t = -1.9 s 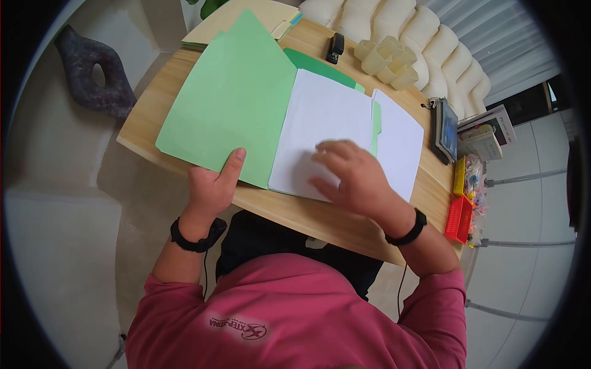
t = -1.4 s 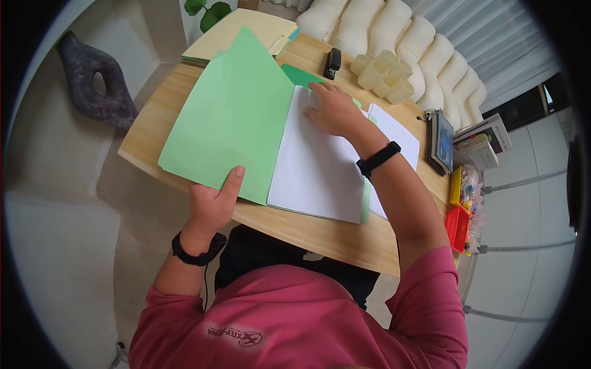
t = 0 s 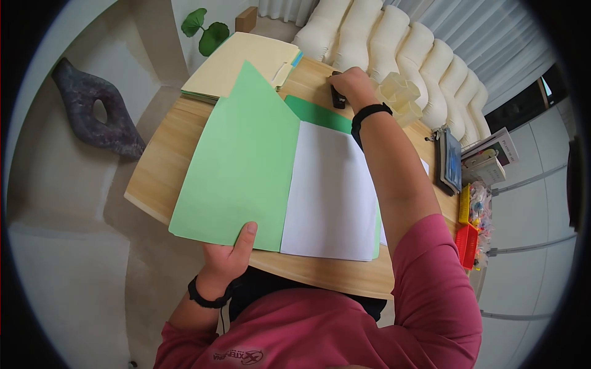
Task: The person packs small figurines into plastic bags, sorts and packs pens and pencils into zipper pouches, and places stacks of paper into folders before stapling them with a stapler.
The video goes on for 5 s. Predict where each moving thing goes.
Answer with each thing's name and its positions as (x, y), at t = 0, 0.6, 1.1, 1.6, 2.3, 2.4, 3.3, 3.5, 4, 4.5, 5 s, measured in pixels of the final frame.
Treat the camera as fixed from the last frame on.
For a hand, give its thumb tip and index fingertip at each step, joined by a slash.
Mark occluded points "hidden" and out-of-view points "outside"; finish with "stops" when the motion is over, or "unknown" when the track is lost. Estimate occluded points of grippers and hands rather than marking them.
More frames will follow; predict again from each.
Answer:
green file folder: (268, 175) (268, 176) (268, 176) (274, 170) (366, 210) (362, 220) (411, 265) (405, 279) (441, 245) (245, 24) (241, 62)
stack of white paper: (330, 191) (330, 191) (330, 191) (330, 191) (330, 191) (356, 253) (405, 190) (390, 227) hidden hidden hidden
black stapler: (338, 91) (310, 94) (312, 92) (336, 95) stops
right hand: (334, 81)/(342, 83) (298, 80)/(307, 91) (302, 76)/(311, 87) (337, 79)/(338, 83) (413, 206)/(402, 207) (405, 225)/(400, 218) (427, 284)/(439, 256) (418, 292)/(430, 274) (423, 291)/(426, 272) (421, 279)/(425, 270) (421, 281)/(428, 270)

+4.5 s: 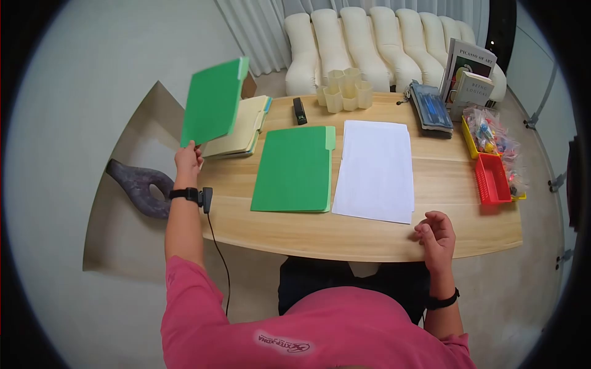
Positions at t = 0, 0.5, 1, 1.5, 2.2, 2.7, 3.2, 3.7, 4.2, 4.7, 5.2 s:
green file folder: (214, 103) (231, 126) stops
green file folder: (294, 169) (294, 169) (294, 169) (294, 169) (294, 169) (294, 169) (294, 169) (294, 169) (294, 169) (294, 169) (308, 175)
stack of white paper: (374, 171) (374, 171) (374, 171) (374, 171) (391, 192) (396, 187) (413, 171) (401, 157) (395, 152) (380, 147) (432, 171)
left hand: (191, 140)/(194, 143) (206, 147)/(208, 150) (206, 149)/(206, 157) (281, 150)/(274, 137) (378, 207)/(366, 168) (386, 192)/(368, 168) (394, 182)/(394, 165) (372, 166)/(369, 146) (363, 172)/(365, 158) (349, 185)/(347, 179) (303, 229)/(297, 204)
right hand: (422, 227)/(426, 216) (422, 228)/(427, 215) (421, 229)/(426, 215) (415, 221)/(425, 208) (420, 242)/(436, 219) (414, 241)/(432, 217) (436, 214)/(458, 194) (453, 164)/(455, 147) (432, 178)/(434, 165) (428, 188)/(424, 176) (454, 209)/(453, 196)

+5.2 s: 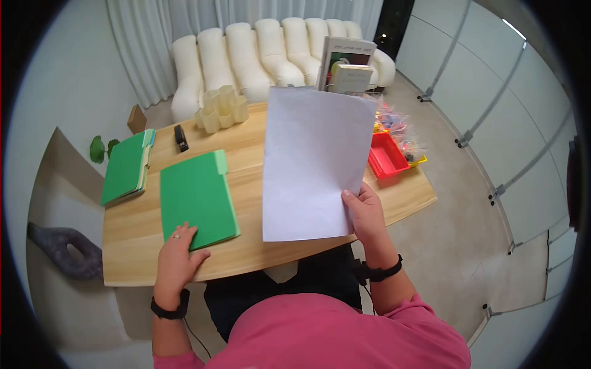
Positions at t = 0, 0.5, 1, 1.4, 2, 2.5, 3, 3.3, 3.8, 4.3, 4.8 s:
green file folder: (198, 199) (186, 210) (164, 209) (160, 211) (158, 213) (157, 213) (158, 214) (155, 215) (151, 212) stops
stack of white paper: (314, 164) (277, 177) (217, 191) (215, 195) (212, 198) (212, 199) stops
black stapler: (181, 138) (181, 138) (181, 138) (181, 138) (181, 138) (181, 138) (181, 138) (181, 138) (180, 142) (178, 154) (177, 151)
left hand: (205, 252)/(192, 229) (170, 237)/(175, 237) (168, 240)/(171, 245) (169, 241)/(174, 254) (170, 242)/(174, 250) (170, 243)/(174, 250) (168, 244)/(170, 243) (168, 247)/(167, 242) stops
right hand: (344, 191)/(340, 180) (311, 190)/(307, 184) (241, 191)/(242, 188) (238, 194)/(241, 190) (234, 198)/(240, 192) (236, 196)/(246, 188) (214, 156)/(227, 147) (174, 134)/(179, 132) (170, 139)/(177, 133) (168, 149)/(177, 143) (171, 145)/(175, 140)

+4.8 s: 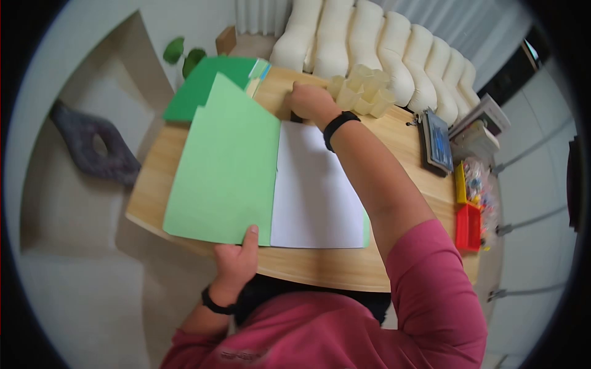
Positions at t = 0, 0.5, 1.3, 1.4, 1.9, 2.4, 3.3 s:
green file folder: (249, 173) (260, 172) (331, 209) (333, 212) (388, 246) (379, 224) (208, 82)
stack of white paper: (316, 187) (316, 187) (362, 199) (368, 201) (399, 209) hidden hidden
black stapler: (296, 107) (308, 106) stops
left hand: (252, 227)/(250, 217) (257, 231)/(255, 219) (289, 215)/(268, 190) (295, 215)/(287, 195) (333, 249)/(344, 228) (311, 251)/(317, 235) (168, 92)/(172, 85)
right hand: (293, 96)/(298, 92) (373, 121)/(366, 130) (363, 261)/(371, 232) (368, 265)/(378, 235) (418, 258)/(427, 241) (411, 262)/(412, 245) (389, 270)/(394, 260)

